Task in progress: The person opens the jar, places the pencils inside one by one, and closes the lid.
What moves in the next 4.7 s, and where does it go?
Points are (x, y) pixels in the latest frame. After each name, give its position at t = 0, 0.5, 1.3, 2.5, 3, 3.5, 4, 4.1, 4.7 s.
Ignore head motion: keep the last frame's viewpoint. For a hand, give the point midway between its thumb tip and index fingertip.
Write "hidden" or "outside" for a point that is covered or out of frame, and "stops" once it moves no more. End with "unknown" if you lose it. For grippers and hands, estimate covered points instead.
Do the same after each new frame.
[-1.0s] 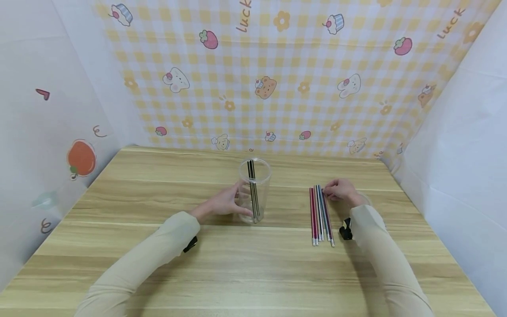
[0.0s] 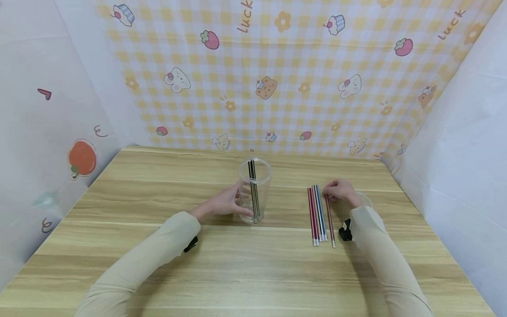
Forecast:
red striped pencil: (330, 218) (333, 211) (331, 193) (311, 165) (307, 143) (294, 123) (263, 149) (257, 159) (252, 186)
right hand: (324, 191) (330, 179) (328, 160) (318, 128) (316, 102) (313, 84) (270, 113) (262, 124) (248, 150)

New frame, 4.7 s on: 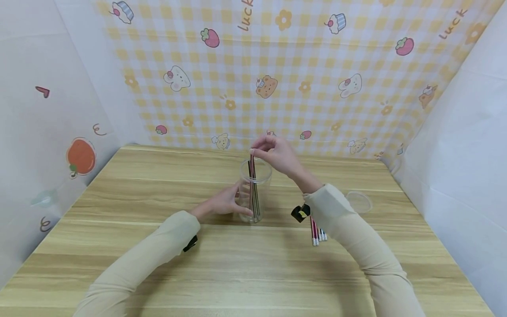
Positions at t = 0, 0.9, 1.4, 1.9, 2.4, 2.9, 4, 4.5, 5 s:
right hand: (249, 150) (244, 160) (256, 149) (290, 149) (306, 165) (318, 179) (318, 191) (320, 192) (324, 185)

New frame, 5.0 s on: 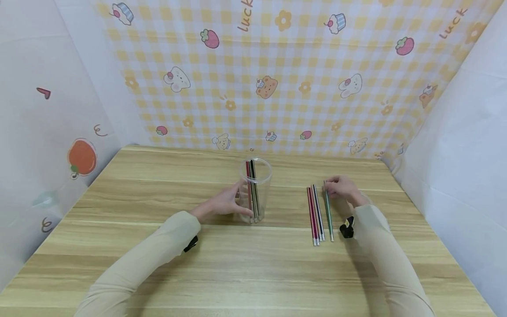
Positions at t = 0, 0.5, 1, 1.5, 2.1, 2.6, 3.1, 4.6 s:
teal striped pencil: (329, 211) (326, 205) (317, 192) (307, 177) (302, 153) (298, 137) (290, 127) (261, 188)
right hand: (324, 185) (322, 177) (314, 161) (307, 144) (306, 117) (307, 99) (308, 91) (257, 156)

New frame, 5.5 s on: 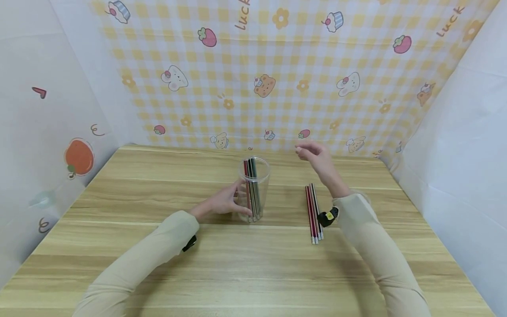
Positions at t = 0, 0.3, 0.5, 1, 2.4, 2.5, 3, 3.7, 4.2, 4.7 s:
dark blue striped pencil: (317, 210) (317, 210) (317, 210) (317, 210) (322, 212) (322, 212) (323, 209) (325, 197) (319, 189) (308, 181)
right hand: (294, 147) (301, 159) (305, 164) (313, 177) (314, 188) (314, 188) (315, 185) (321, 167) (315, 157) (307, 147)

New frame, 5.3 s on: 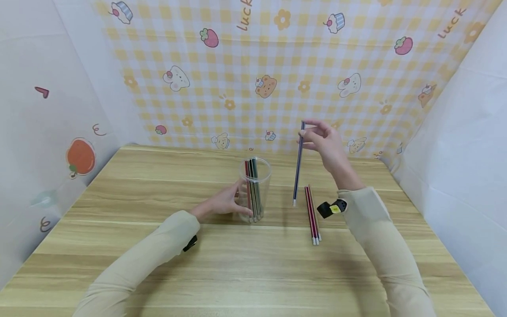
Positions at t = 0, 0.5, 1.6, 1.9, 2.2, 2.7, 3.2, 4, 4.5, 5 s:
dark blue striped pencil: (299, 164) (295, 145) (256, 159) (251, 178) (248, 185) (248, 190) stops
right hand: (300, 125) (304, 104) (263, 126) (250, 143) (246, 152) (242, 162) (260, 145) (303, 164) (311, 179) (311, 186)

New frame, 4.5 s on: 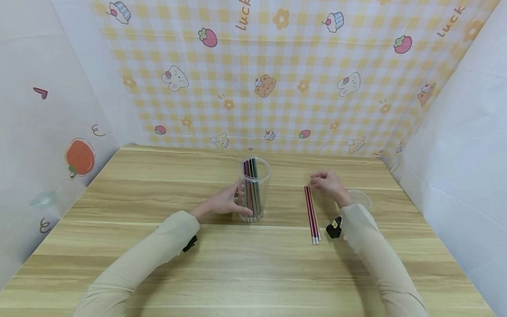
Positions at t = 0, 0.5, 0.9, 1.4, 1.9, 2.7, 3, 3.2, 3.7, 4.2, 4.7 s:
yellow pencil: (314, 211) (314, 211) (314, 211) (316, 214) (322, 214) (323, 215) (323, 208) (322, 198) (310, 180) (303, 162) (301, 143)
right hand: (310, 179) (310, 186) (310, 187) (308, 189) (312, 187) (311, 188) (313, 179) (312, 168) (308, 145) (307, 125) (312, 103)

